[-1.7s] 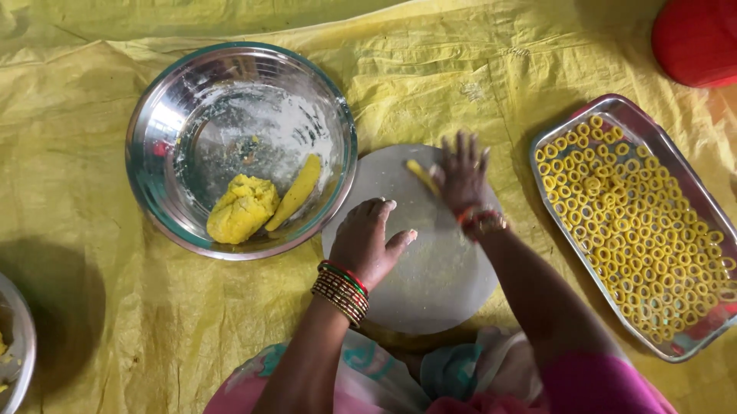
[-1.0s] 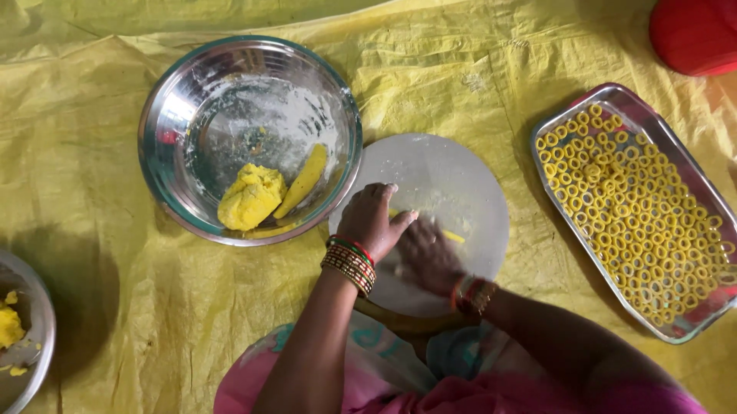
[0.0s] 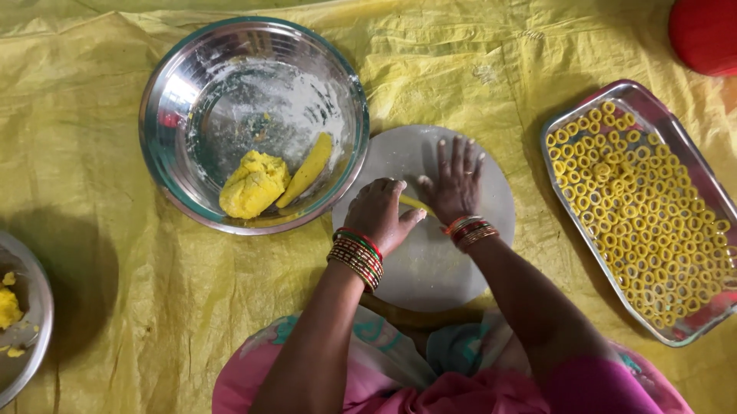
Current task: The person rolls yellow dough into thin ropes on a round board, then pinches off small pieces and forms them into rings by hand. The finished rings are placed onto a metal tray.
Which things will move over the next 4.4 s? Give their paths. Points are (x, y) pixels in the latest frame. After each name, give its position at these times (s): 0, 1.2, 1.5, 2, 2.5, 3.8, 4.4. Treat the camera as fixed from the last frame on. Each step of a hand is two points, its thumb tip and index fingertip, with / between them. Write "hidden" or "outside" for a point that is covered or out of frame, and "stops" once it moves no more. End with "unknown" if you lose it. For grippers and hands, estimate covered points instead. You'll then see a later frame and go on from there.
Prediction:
thick yellow dough rope: (417, 205) (396, 191) (392, 188) (403, 183) (403, 186) (388, 188) (395, 211)
right hand: (416, 184)/(437, 145) (397, 224)/(402, 185) (404, 205)/(413, 170) (400, 219)/(409, 179) (396, 246)/(398, 204) (413, 221)/(413, 182) (423, 196)/(444, 156)

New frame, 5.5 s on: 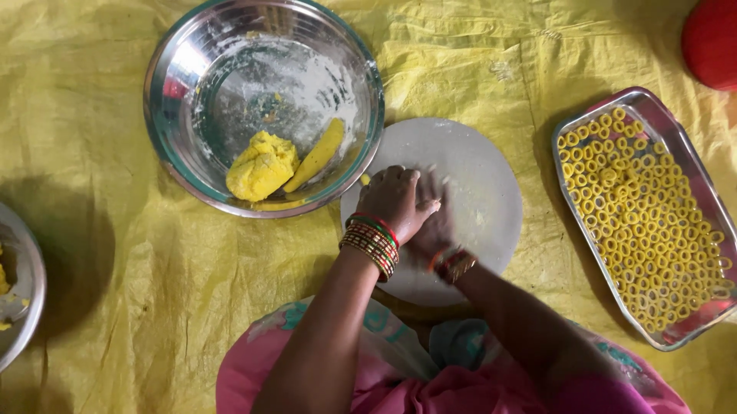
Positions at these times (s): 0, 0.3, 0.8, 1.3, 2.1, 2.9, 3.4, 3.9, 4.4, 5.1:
thick yellow dough rope: (382, 198) (382, 200) (382, 201) (382, 203) (387, 195) (384, 196) (382, 197) (380, 195) (397, 210) (395, 205)
left hand: (435, 207)/(413, 177) (435, 208)/(415, 183) (435, 208)/(413, 179) (435, 208)/(412, 180) (433, 209)/(410, 182) (433, 208)/(412, 178) (432, 208)/(410, 179) (427, 200)/(416, 174) (433, 196)/(408, 198) (431, 189)/(405, 185)
right hand: (397, 209)/(408, 170) (410, 200)/(432, 160) (413, 238)/(419, 196) (428, 226)/(446, 186) (441, 195)/(464, 157) (421, 175)/(444, 136) (421, 166)/(442, 130) (471, 147)/(501, 118) (453, 178)/(480, 140) (431, 170)/(448, 128)

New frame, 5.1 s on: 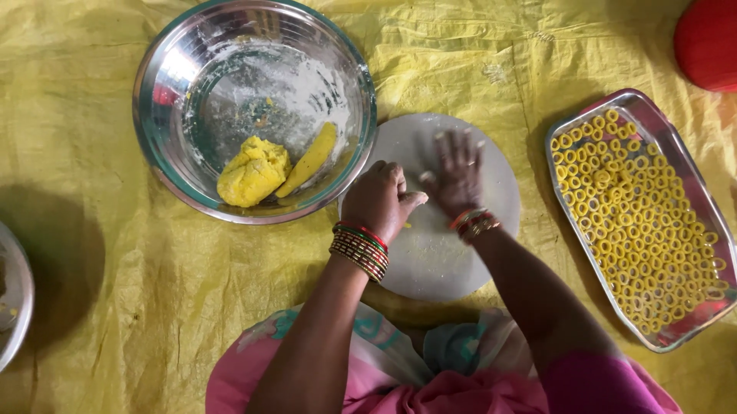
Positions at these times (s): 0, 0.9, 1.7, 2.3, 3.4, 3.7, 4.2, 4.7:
thick yellow dough rope: (389, 213) (369, 196) (392, 215) (389, 202) (373, 180) stops
thin yellow dough strip: hidden hidden (456, 198) (471, 199) (566, 296) (569, 289) (550, 272) (538, 289)
left hand: (424, 197)/(399, 193) (419, 190)/(406, 191) (414, 194)/(403, 193) (413, 225)/(408, 210) (468, 233)/(471, 215) (473, 236)/(476, 212) (472, 222)/(472, 212) (476, 235)/(469, 227)
right hand: (426, 177)/(442, 136) (400, 172)/(407, 131) (459, 211)/(463, 204) (467, 197)/(465, 197) (514, 242)/(506, 236) (523, 228)/(511, 230) (516, 217)/(501, 205) (492, 230)/(493, 217)

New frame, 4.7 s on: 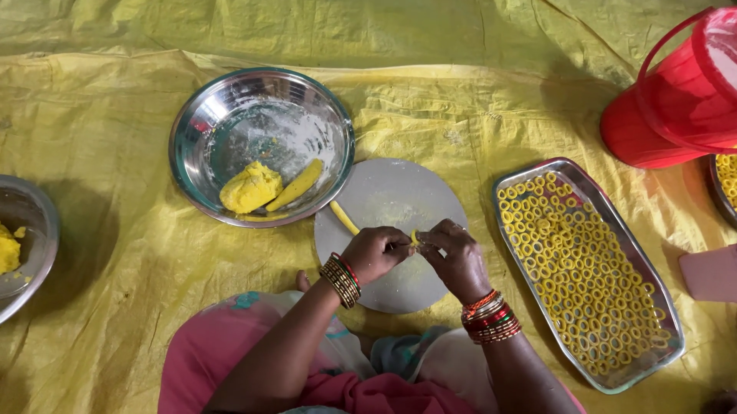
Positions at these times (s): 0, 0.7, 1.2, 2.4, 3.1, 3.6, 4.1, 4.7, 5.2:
thin yellow dough strip: (412, 239) (397, 232) (399, 229) (405, 235) hidden hidden hidden hidden hidden
left hand: (411, 252)/(409, 249) (409, 240)/(403, 233) (408, 232)/(407, 232) (413, 242)/(411, 229) (417, 240)/(419, 240) (416, 242)/(420, 246) (417, 244)/(418, 248) stops
right hand: (422, 247)/(423, 237) (432, 244)/(424, 242) (425, 240)/(421, 239) (434, 237)/(422, 243) (427, 245)/(430, 246) (425, 244)/(429, 238) (426, 249)/(425, 232) (427, 251)/(424, 233) (433, 245)/(429, 240)

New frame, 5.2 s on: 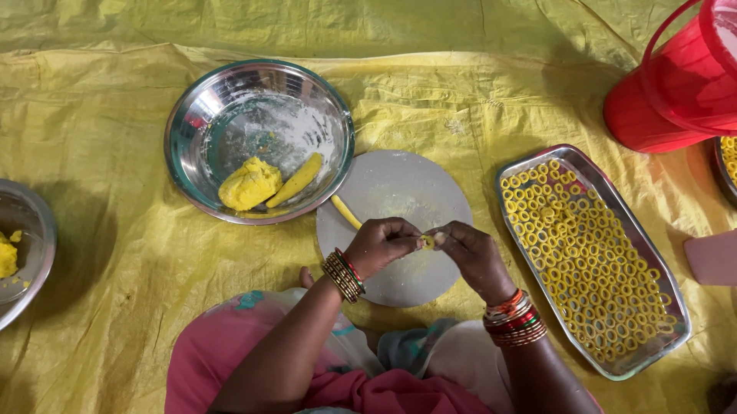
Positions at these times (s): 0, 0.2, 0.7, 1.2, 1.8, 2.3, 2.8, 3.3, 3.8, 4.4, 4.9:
right hand: (435, 240)/(431, 236) (434, 246)/(430, 241) (437, 253)/(430, 235) (431, 249)/(432, 241) (437, 248)/(430, 249) (438, 247)/(430, 249) (434, 248)/(429, 248) (429, 254)/(428, 252) stops

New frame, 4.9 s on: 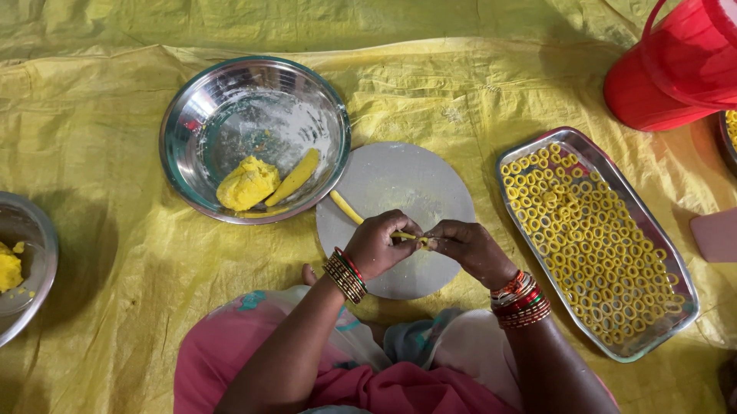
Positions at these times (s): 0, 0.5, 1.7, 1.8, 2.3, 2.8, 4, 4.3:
thin yellow dough strip: (404, 236) (403, 241) hidden hidden hidden hidden hidden (384, 230)
small yellow dough ring: (424, 243) (427, 247) (422, 250) (423, 251) (421, 247) (420, 244) (543, 225) hidden
left hand: (417, 244)/(416, 234) (422, 250)/(422, 243) (419, 252)/(416, 253) (418, 252)/(416, 252) (413, 246)/(414, 250) (411, 244)/(411, 247) (403, 232)/(402, 235) (385, 209)/(380, 205)
right hand: (430, 244)/(427, 244) (436, 248)/(432, 240) (431, 252)/(432, 244) (431, 253)/(432, 243) (429, 251)/(426, 237) (427, 250)/(424, 231) (537, 220)/(526, 214) (404, 235)/(400, 214)

